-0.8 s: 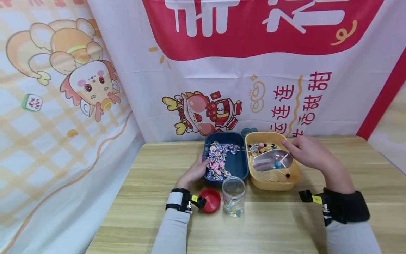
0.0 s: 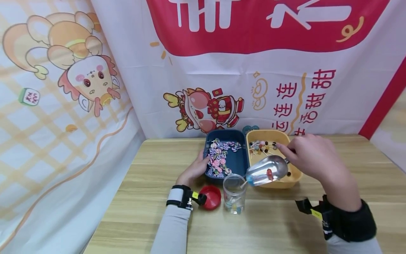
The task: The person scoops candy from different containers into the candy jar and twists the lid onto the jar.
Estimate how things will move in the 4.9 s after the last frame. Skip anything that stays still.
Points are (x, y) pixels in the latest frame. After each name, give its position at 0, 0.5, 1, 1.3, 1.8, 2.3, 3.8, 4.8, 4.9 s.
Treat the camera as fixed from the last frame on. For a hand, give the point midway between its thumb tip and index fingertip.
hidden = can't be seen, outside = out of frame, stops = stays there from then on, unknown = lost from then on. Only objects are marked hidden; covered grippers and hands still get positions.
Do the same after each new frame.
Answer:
metal scoop: (268, 170) (271, 170) (281, 145) (288, 144) (282, 157) hidden (270, 168) (272, 162) (272, 161)
scoopful of lollipops: hidden hidden hidden hidden hidden hidden (261, 175) (264, 166) (266, 164)
right hand: (284, 155) (286, 155) (299, 142) (304, 149) (298, 161) unknown

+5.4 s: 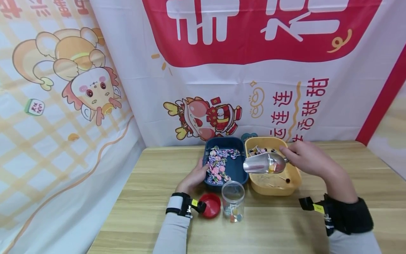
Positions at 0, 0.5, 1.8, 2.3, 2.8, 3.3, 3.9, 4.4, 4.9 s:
metal scoop: (266, 164) (262, 177) (281, 156) (282, 168) (277, 163) (272, 158) (269, 151) (264, 148) (261, 164)
scoopful of lollipops: (273, 167) (267, 180) hidden hidden hidden hidden hidden hidden hidden
scoopful of lollipops: hidden hidden hidden hidden hidden hidden hidden (268, 154) (269, 169)
right hand: (283, 156) (279, 165) (297, 159) (294, 171) (282, 169) (275, 170) (274, 172) (277, 167) (280, 172)

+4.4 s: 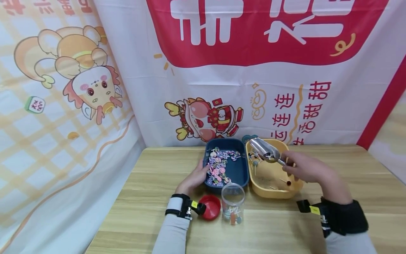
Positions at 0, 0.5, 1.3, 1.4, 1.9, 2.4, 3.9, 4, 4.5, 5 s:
metal scoop: (265, 150) (261, 166) (262, 183) (262, 183) (263, 184) (265, 184) (284, 167) (285, 168) (283, 167) (271, 161)
scoopful of lollipops: (268, 156) (269, 171) (267, 188) (267, 188) (261, 190) (253, 191) hidden hidden hidden hidden
right hand: (278, 169) (280, 174) (283, 183) (284, 183) (285, 182) (287, 183) (303, 179) (302, 179) (294, 177) (280, 171)

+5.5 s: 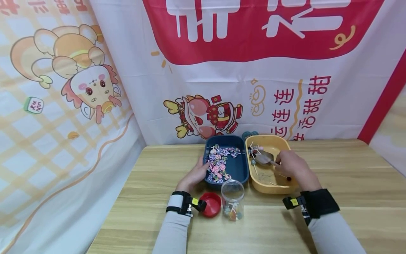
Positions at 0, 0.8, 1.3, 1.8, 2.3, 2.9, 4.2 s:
metal scoop: (264, 158) (261, 153) (263, 148) (263, 157) (263, 176) (264, 182) (269, 175)
scoopful of lollipops: hidden (261, 156) (270, 154) (274, 164) (272, 180) (272, 186) hidden
right hand: (272, 169) (271, 170) (278, 166) (284, 170) (286, 176) (286, 179) (292, 174)

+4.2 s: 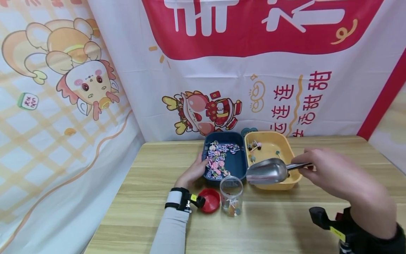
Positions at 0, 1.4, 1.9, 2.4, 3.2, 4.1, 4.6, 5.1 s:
metal scoop: (268, 171) (261, 152) (261, 149) (259, 149) (260, 144) (263, 151) (258, 174) (260, 175)
scoopful of lollipops: hidden hidden hidden hidden (258, 146) (265, 155) (259, 179) (242, 182)
right hand: (291, 170) (273, 160) (271, 159) (269, 164) (273, 157) (281, 155) (276, 174) (278, 175)

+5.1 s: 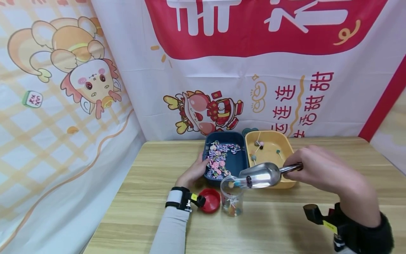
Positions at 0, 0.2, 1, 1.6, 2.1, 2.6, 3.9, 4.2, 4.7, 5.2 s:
metal scoop: (261, 176) (262, 175) (267, 171) (280, 159) (290, 173) hidden (260, 150) (261, 153) (263, 145) (262, 152)
scoopful of lollipops: hidden hidden hidden hidden hidden hidden (257, 148) (258, 151) (260, 146) (260, 156)
right hand: (279, 176) (280, 176) (285, 173) (298, 168) (297, 170) unknown

